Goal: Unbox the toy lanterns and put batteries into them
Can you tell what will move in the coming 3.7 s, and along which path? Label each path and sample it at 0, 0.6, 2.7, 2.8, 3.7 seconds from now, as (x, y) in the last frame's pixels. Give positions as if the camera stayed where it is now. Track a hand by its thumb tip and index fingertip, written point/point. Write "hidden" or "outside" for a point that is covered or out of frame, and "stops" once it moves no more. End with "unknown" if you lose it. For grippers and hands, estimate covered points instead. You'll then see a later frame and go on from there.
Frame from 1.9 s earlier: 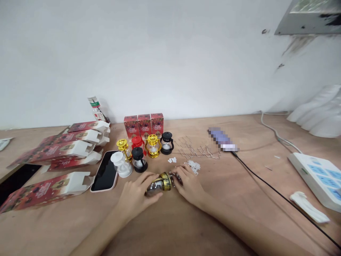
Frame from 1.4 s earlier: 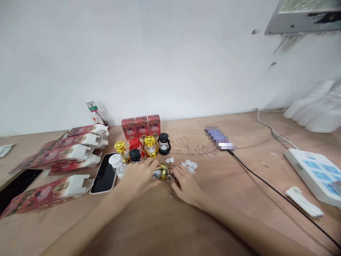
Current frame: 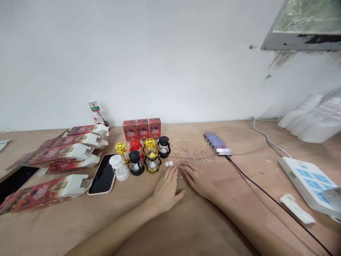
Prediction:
red lantern box: (155, 129) (155, 129) (172, 190) (170, 192) (143, 197)
left hand: (183, 193)/(179, 170) (185, 190)/(190, 181) (154, 203)/(143, 171) (154, 204)/(144, 173) (127, 190)/(131, 185)

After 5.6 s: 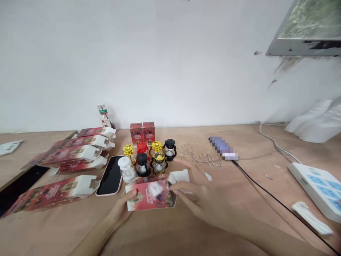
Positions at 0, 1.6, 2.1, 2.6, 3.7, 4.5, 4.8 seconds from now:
red lantern box: (151, 195) hidden hidden (130, 236) (125, 238) (38, 193) (40, 190)
right hand: (180, 188)/(170, 192) (199, 145)/(202, 152) (181, 143)/(182, 147) (180, 154)/(177, 154) (167, 228)/(151, 226) (183, 175)/(170, 161) (184, 164)/(179, 146)

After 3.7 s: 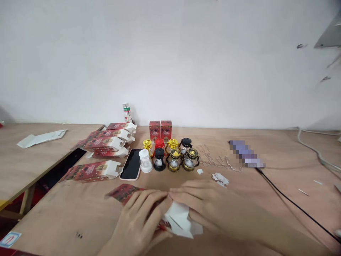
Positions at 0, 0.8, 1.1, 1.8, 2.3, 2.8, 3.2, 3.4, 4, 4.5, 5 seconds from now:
red lantern box: (149, 206) (85, 166) (86, 164) (95, 153) stops
bronze toy lantern: (191, 159) (191, 159) (191, 159) (191, 159) (191, 187) (178, 186) (176, 182) (181, 192) (184, 199) (184, 202) (166, 202)
thin wire lantern handle: hidden hidden hidden hidden hidden hidden (195, 172) (199, 181) (203, 198) (221, 154) hidden
left hand: (172, 225)/(173, 200) (108, 173)/(101, 158) (101, 178)/(92, 163) (97, 180)/(77, 160) (174, 210)/(173, 180) (181, 203)/(172, 188) (172, 188)/(170, 186) (174, 198)/(171, 190) (177, 207)/(173, 200) (176, 211)/(173, 194) (176, 213)/(167, 194)
right hand: (182, 208)/(168, 204) (199, 168)/(188, 155) (201, 160)/(196, 143) (191, 164)/(192, 150) (193, 198)/(208, 184) (186, 194)/(189, 191) (210, 181)/(207, 182) (202, 177)/(200, 181) (204, 184)/(199, 187) (224, 143)/(225, 147) (216, 150)/(213, 151)

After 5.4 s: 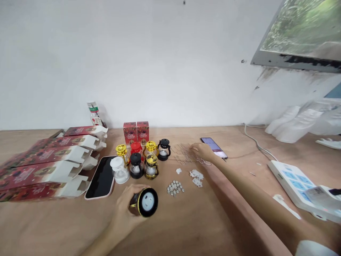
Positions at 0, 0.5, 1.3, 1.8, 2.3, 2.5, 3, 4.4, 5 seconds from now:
small white battery cover: (148, 202) (148, 197) (179, 171) stops
left hand: (151, 205)/(147, 193) (149, 202)/(146, 194) (146, 202)/(146, 194) (146, 202)/(146, 193) (145, 205)/(148, 195) (145, 204)/(147, 195) (144, 202)/(145, 195) (147, 206)/(148, 196) (148, 206)/(148, 197)
right hand: (191, 148)/(188, 150) (153, 197)/(154, 197) (179, 166)/(178, 170) (166, 183)/(164, 186) (157, 197)/(155, 203) (158, 197)/(154, 202) (160, 196)/(159, 203) (159, 200)/(155, 202) (159, 199)/(158, 205)

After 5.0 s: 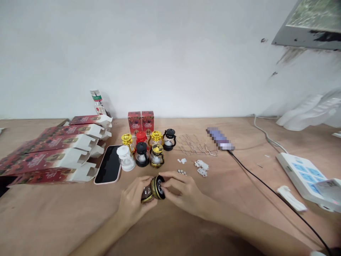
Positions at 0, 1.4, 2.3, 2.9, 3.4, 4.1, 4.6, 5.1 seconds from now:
bronze toy lantern: (152, 189) (151, 209) (159, 190) (158, 189) (158, 189) (159, 190) (163, 190) (176, 189)
left hand: (153, 192)/(153, 184) (156, 204)/(158, 191) (165, 173)/(169, 191) (167, 175)/(169, 190) (167, 175)/(170, 192) (168, 175)/(171, 192) (169, 173)/(174, 185) (170, 175)/(181, 180)
right hand: (165, 186)/(163, 191) (172, 208)/(164, 197) (179, 184)/(173, 180) (179, 188)/(175, 184) (176, 182)/(173, 183) (177, 181)/(177, 184) (176, 173)/(175, 177) (177, 172)/(177, 178)

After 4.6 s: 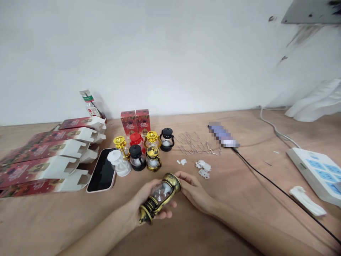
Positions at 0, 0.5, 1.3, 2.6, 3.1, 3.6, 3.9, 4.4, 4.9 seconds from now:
bronze toy lantern: (160, 197) (174, 197) (172, 202) (176, 200) (195, 210) (185, 234) (141, 167) (153, 169) (182, 156)
silver button batteries: hidden hidden (186, 193) hidden hidden hidden (180, 193) (179, 180) hidden
left hand: (166, 178)/(173, 191) (167, 181)/(179, 187) (164, 215)/(169, 191) (174, 222)/(187, 217) (176, 224)/(213, 221) (185, 252)/(209, 245) (138, 167)/(147, 163) (149, 162)/(157, 160) (183, 156)/(181, 146)

